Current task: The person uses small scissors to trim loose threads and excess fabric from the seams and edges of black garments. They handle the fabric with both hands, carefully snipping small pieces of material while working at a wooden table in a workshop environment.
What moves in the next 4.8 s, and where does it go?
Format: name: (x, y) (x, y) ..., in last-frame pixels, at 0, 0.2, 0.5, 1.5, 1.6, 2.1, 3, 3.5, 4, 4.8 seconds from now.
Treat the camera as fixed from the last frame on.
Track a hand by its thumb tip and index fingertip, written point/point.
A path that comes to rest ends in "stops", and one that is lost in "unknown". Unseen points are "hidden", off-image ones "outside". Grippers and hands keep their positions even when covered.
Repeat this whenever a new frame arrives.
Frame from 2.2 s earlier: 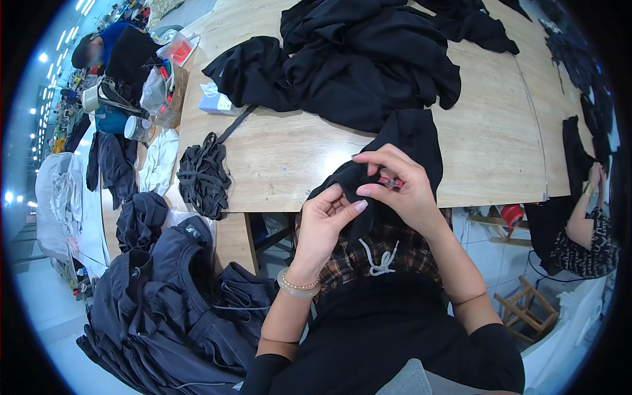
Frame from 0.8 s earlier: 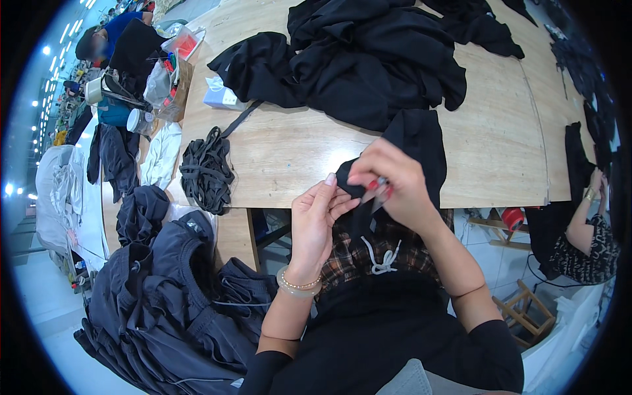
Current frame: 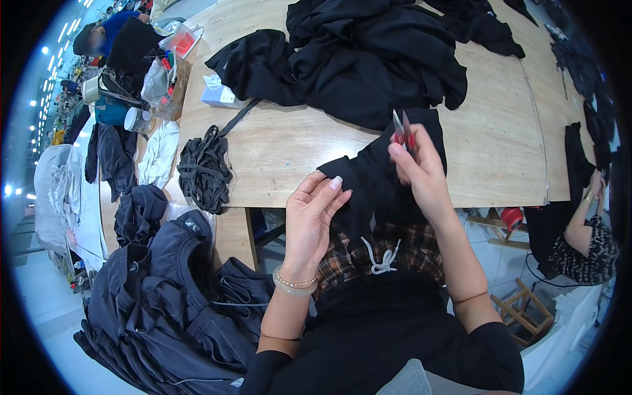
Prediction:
red-handled thread snips: (404, 136) (381, 177) (370, 188) (367, 144) (365, 148) (352, 161) (339, 155) (339, 155) (342, 157) (393, 145)
black shorts with logo patch: (385, 176) (394, 166) (395, 167) (386, 182) (385, 181) (388, 182) (383, 182) (383, 183) (385, 183) (382, 173)
left hand: (333, 182)/(331, 174) (333, 181)/(331, 172) (333, 179)/(330, 170) (325, 178)/(319, 168) (326, 178)/(318, 168) (333, 180)/(326, 164) (305, 163)/(310, 165) (306, 163)/(311, 165) (303, 161)/(309, 165) (281, 163)/(271, 153)
right hand: (392, 148)/(392, 146) (380, 182)/(380, 192) (367, 194)/(373, 207) (351, 154)/(355, 152) (347, 160)/(350, 157) (339, 168)/(346, 163) (340, 165)/(346, 153) (339, 166)/(346, 152) (339, 165)/(348, 153) (372, 157)/(378, 154)

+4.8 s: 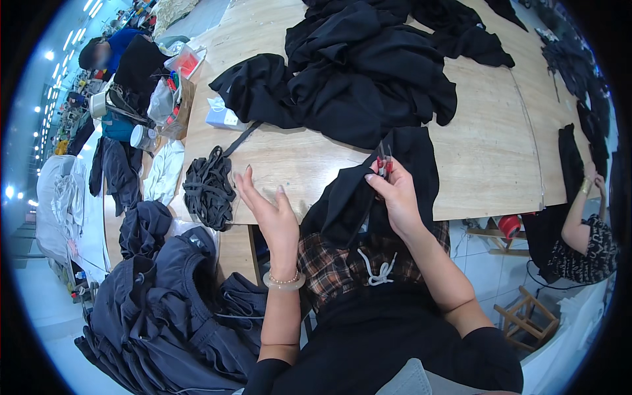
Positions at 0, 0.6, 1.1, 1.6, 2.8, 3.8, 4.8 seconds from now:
red-handled thread snips: (384, 164) (378, 162) (386, 189) (364, 189) (371, 192) stops
black shorts with logo patch: (375, 190) (388, 193) (384, 198) (390, 193) (381, 201) stops
left hand: (281, 183)/(272, 173) (340, 195)/(351, 196) (331, 188)/(344, 190) (343, 192)/(343, 186) (339, 191)/(343, 190) stops
right hand: (366, 175)/(371, 172) (367, 170)/(363, 165) (355, 186)/(357, 183) (346, 188)/(349, 180) (359, 199)/(370, 196) stops

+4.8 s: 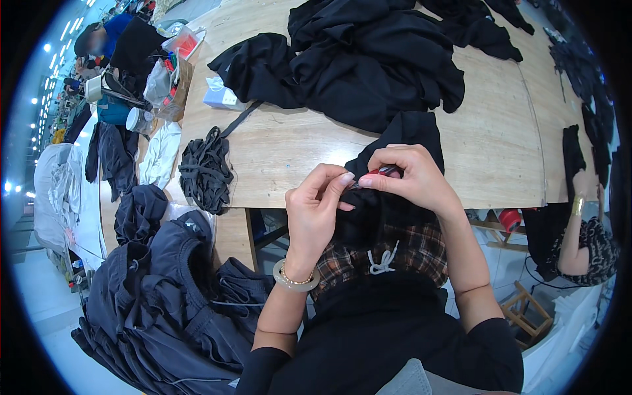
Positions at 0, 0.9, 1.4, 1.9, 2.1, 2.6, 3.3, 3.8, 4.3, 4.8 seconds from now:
red-handled thread snips: (376, 175) (385, 149) (370, 173) (387, 157) (386, 170) (393, 163) (392, 166) (386, 169) (385, 167) (389, 162)
left hand: (346, 174)/(349, 174) (319, 164)/(326, 169) (321, 162)/(328, 169) (341, 173)/(333, 158) (347, 178)/(332, 155) (352, 180)/(338, 156) stops
right hand: (364, 184)/(377, 176) (380, 160)/(382, 154) (364, 182)/(375, 166) (374, 167)/(384, 154) (366, 181)/(369, 160) (371, 165)/(373, 158) (382, 174)/(394, 164) (377, 174)/(390, 165) (376, 172)/(388, 164) (378, 167)/(389, 159)

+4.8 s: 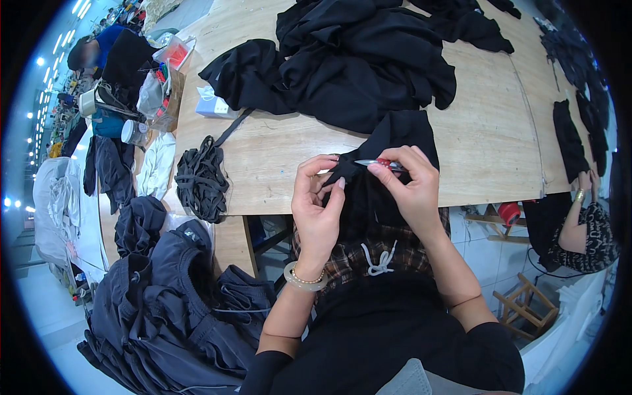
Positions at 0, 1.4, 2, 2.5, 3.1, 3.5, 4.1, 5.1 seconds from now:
red-handled thread snips: (381, 164) (385, 146) (401, 168) (398, 187) (462, 182) (458, 172) (517, 83) (611, 196)
black shorts with logo patch: (381, 181) (377, 177) (375, 174) (379, 170) (369, 173) (361, 165) (419, 154) (433, 164)
left hand: (344, 183)/(331, 161) (330, 186)/(316, 168) (338, 207)/(335, 218) (328, 211)/(326, 223) (310, 205)/(303, 190) (260, 171)/(263, 173) (359, 176)/(352, 156) (192, 111)/(198, 98)
right hand: (370, 169)/(382, 161) (369, 160)/(379, 153) (375, 180)/(370, 162) (387, 170)/(398, 167) (447, 179)/(447, 182) (439, 176)/(443, 176) (493, 82)/(493, 83) (593, 164)/(590, 155)

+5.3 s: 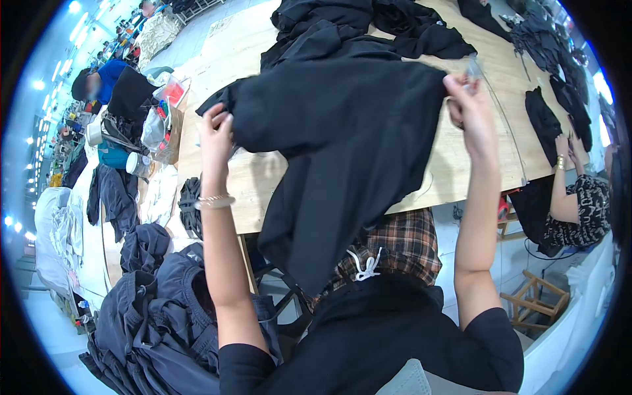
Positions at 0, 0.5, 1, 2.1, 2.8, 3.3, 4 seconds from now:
red-handled thread snips: (473, 75) (430, 180) (404, 123) (416, 154) (418, 154) (424, 146) (396, 163)
black shorts with logo patch: (341, 148) (338, 168) (336, 160) (346, 163) stops
left hand: (224, 118)/(221, 108) (280, 225)/(272, 223) (362, 139)/(360, 127) (371, 156)/(371, 156) (374, 171)/(376, 163) (369, 166)/(371, 160) (372, 163)/(372, 159)
right hand: (454, 83)/(448, 86) (416, 178)/(415, 180) (386, 128)/(397, 129) (397, 162)/(399, 161) (400, 163)/(407, 165) (418, 152)/(420, 153) (393, 169)/(403, 161)

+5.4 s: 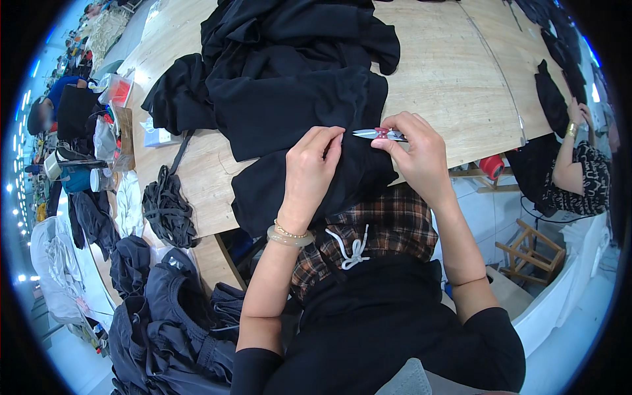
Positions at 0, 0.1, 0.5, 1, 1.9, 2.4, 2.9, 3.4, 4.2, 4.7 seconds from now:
red-handled thread snips: (379, 133) (376, 135) (369, 135) (387, 121) (403, 113) (383, 139) (386, 137) (377, 138) (376, 136) (395, 124)
left hand: (339, 137)/(340, 129) (339, 136)/(340, 130) (340, 136)/(340, 129) (336, 140)/(335, 131) (338, 149)/(326, 143) (332, 146)/(318, 145) (330, 145)/(317, 144) (332, 145)/(319, 144) (335, 143)/(318, 143) (327, 143)/(315, 140)
right hand: (375, 142)/(388, 130) (372, 142)/(385, 132) (364, 143)/(377, 133) (369, 130)/(372, 131) (381, 120)/(379, 126) (376, 149)/(389, 133) (376, 149)/(388, 134) (372, 148)/(384, 132) (371, 151)/(385, 132) (382, 138)/(393, 123)

